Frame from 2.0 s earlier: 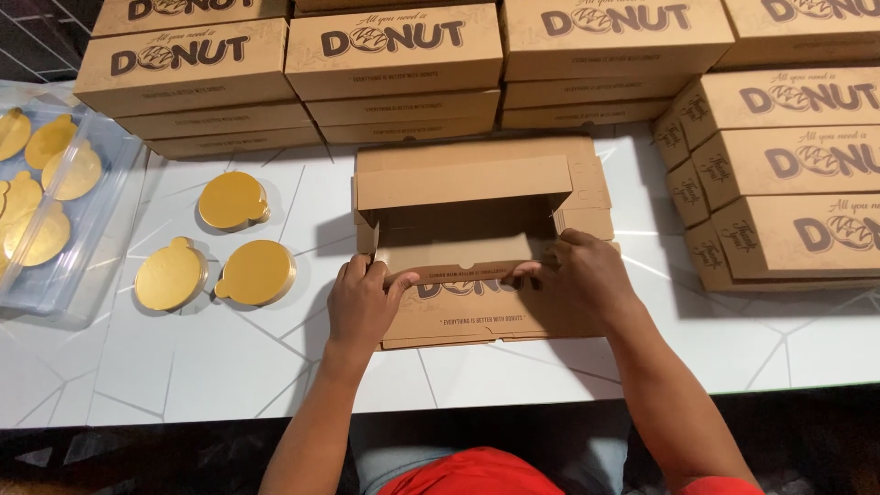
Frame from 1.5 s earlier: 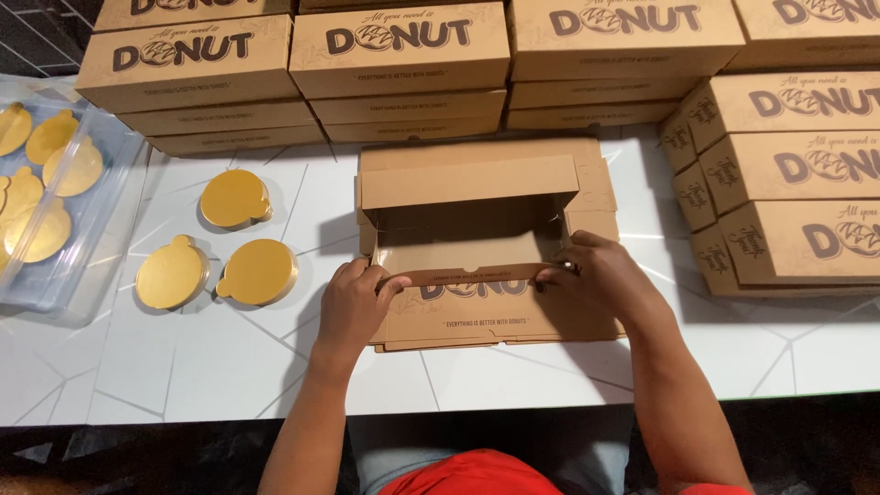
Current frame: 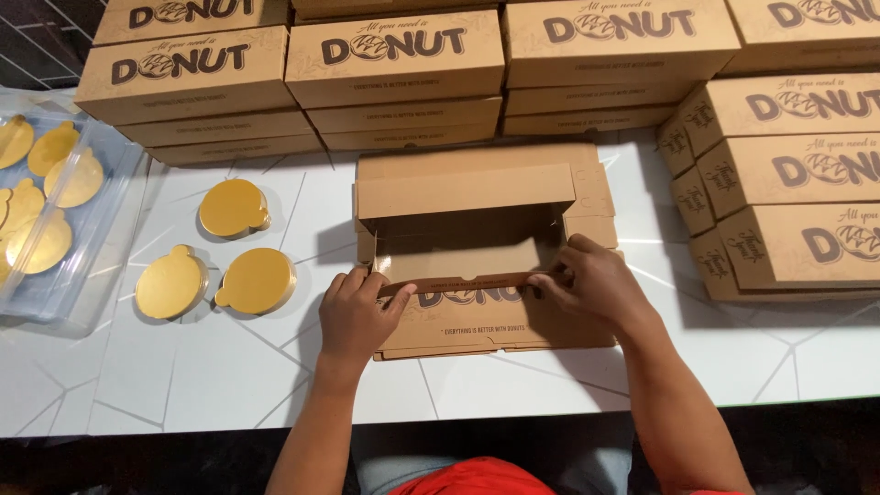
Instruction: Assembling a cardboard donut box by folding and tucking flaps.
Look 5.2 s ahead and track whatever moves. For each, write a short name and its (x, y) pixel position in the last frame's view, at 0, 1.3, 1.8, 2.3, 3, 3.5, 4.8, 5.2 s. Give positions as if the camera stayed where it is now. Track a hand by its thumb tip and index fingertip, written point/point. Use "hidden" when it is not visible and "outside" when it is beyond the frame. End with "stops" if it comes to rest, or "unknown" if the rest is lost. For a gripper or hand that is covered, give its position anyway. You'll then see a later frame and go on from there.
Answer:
folded cardboard donut box: (467, 227) (464, 224) (464, 225) (465, 226) (463, 225) (464, 222) (472, 228) (482, 239)
left hand: (413, 285)/(385, 289) (407, 286)/(382, 289) (409, 288)/(384, 290) (405, 285)/(383, 289) (418, 289)/(384, 287) (431, 286)/(382, 283) (373, 305)/(383, 294) (479, 357)/(459, 317)
right hand: (535, 283)/(556, 273) (540, 276)/(563, 276) (547, 275)/(564, 276) (545, 274)/(563, 279) (531, 280)/(555, 270) (514, 277)/(555, 268) (583, 287)/(571, 254) (570, 242)/(575, 198)

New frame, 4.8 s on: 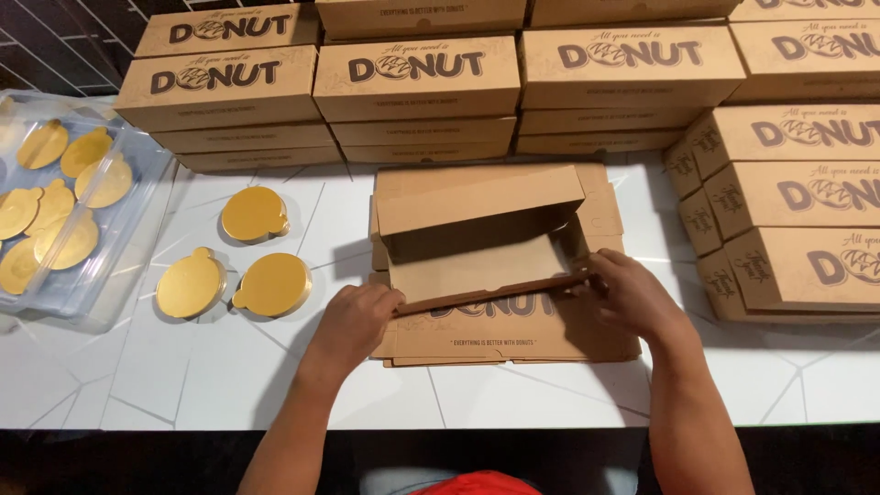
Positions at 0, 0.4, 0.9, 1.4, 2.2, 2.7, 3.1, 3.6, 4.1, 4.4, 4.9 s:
folded cardboard donut box: (484, 241) (495, 251) (487, 253) (507, 262) (497, 239) (494, 222) (498, 241) (503, 258) (501, 263) (500, 257) (503, 268)
left hand: (385, 312)/(396, 302) (490, 365)/(471, 326) (479, 274)/(428, 202) (420, 274)/(442, 201) (406, 230)/(392, 217) (414, 249)/(394, 207) (419, 262)/(392, 229) (406, 275)/(403, 226) (396, 264)/(401, 225) (395, 258)/(397, 232) (381, 290)/(402, 240)
right hand: (592, 302)/(580, 270) (580, 258)/(586, 215) (566, 258)/(557, 239) (601, 263)/(571, 248) (577, 252)/(590, 210) (573, 270)/(589, 219) (593, 257)/(608, 247) (604, 259)/(605, 219) (607, 267)/(599, 264) (615, 250)/(607, 255) (612, 274)/(600, 217)

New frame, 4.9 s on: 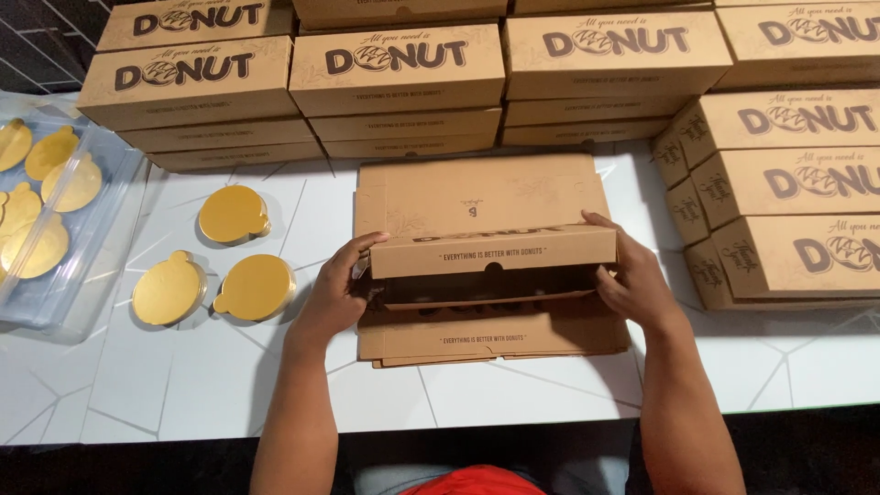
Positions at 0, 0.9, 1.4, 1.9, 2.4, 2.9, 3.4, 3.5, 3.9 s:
left hand: (367, 288)/(386, 237) (385, 326)/(402, 263) (395, 309)/(410, 259) (446, 311)/(437, 242) (448, 305)/(445, 229) (442, 305)/(446, 227) (442, 304)/(446, 223) (445, 303)/(445, 223) (448, 303)/(429, 242)
right hand: (600, 264)/(588, 207) (603, 302)/(575, 242) (577, 306)/(558, 246) (511, 304)/(522, 237) (485, 301)/(488, 232) (525, 301)/(538, 232) (491, 302)/(473, 218) (509, 301)/(494, 216) (547, 296)/(534, 228)

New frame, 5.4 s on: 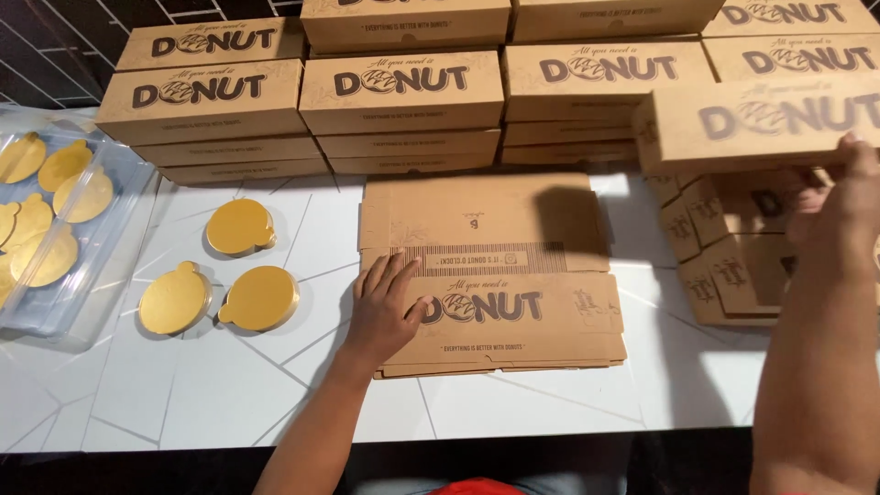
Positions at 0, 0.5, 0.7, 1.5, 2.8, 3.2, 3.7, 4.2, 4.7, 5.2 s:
folded cardboard donut box: (770, 127) (781, 126) (786, 126) (810, 124) stops
flat cardboard donut box blank: (488, 272) (488, 272) (488, 272) (488, 272) (492, 260) (503, 253) (489, 247) (484, 269) (484, 255) (485, 249)
left hand: (426, 300)/(416, 262) (430, 295)/(420, 270) (430, 295)/(421, 271) (431, 370)/(425, 295) (390, 318)/(391, 310) (372, 263)/(367, 242) (387, 253)/(382, 275) (446, 384)/(436, 322) (433, 316)/(425, 314) (469, 312)/(463, 272)

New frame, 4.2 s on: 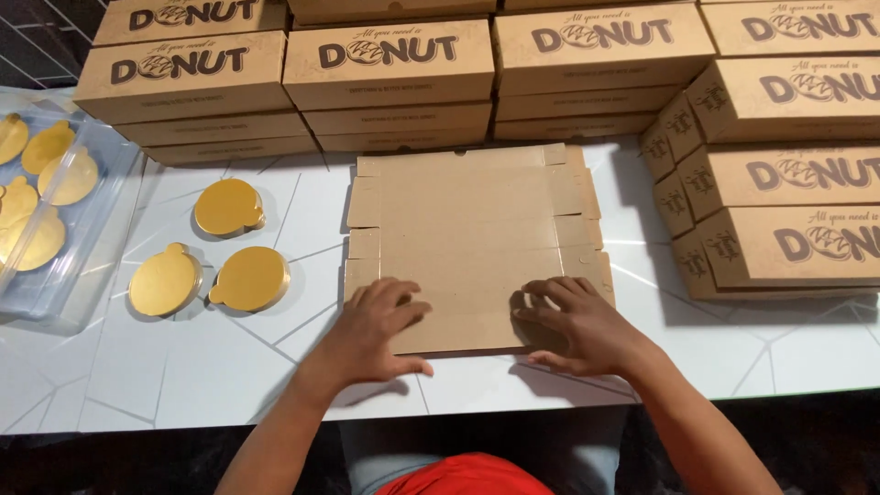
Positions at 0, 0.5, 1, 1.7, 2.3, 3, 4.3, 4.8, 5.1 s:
flat cardboard donut box blank: (472, 250) (472, 236) (473, 231) (472, 229) (474, 232) (473, 233) (474, 234) (475, 238) (477, 240)
left hand: (433, 364)/(423, 303) (420, 297)/(413, 296) (456, 293)/(451, 253) (465, 297)/(459, 258) (434, 296)/(419, 258) (409, 302)/(400, 268) (436, 318)/(432, 281) (433, 273)/(430, 273) (431, 200)/(428, 155)
right hand: (526, 358)/(518, 316) (551, 294)/(518, 279) (514, 305)/(495, 276) (524, 305)/(525, 268) (532, 303)/(541, 267) (546, 304)/(560, 271) (532, 316)/(536, 277) (530, 309)/(526, 285) (521, 306)/(516, 286)

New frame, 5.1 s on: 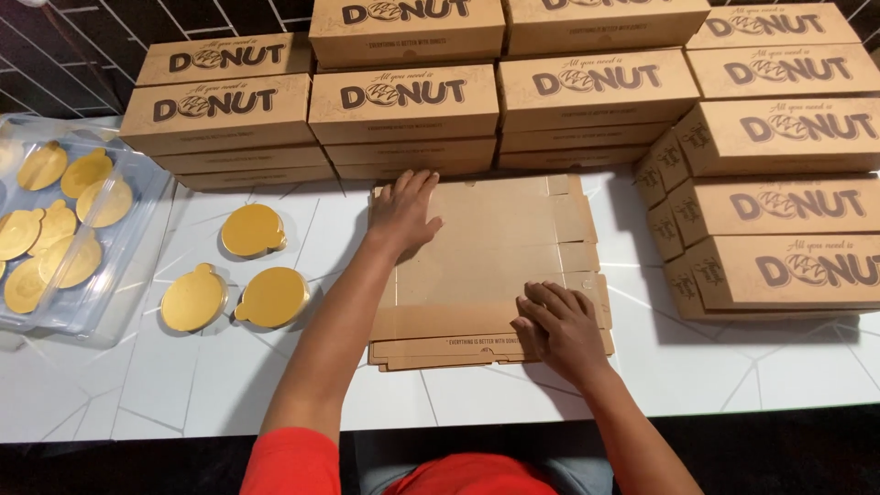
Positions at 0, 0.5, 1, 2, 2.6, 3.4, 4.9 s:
flat cardboard donut box blank: (481, 258) (482, 270) (481, 266) (477, 267) (477, 268) (477, 264) (482, 282)
left hand: (439, 221)/(436, 180) (455, 230)/(463, 211) (461, 237)/(462, 216) (448, 237)/(440, 214) (438, 233)/(446, 215) (412, 221)/(410, 203) (454, 281)/(444, 259)
right hand: (523, 321)/(518, 302) (516, 318)/(518, 299) (476, 234)/(479, 204) (510, 220)/(514, 196) (490, 226)/(487, 205) (530, 216)/(524, 202) (512, 284)/(512, 258)

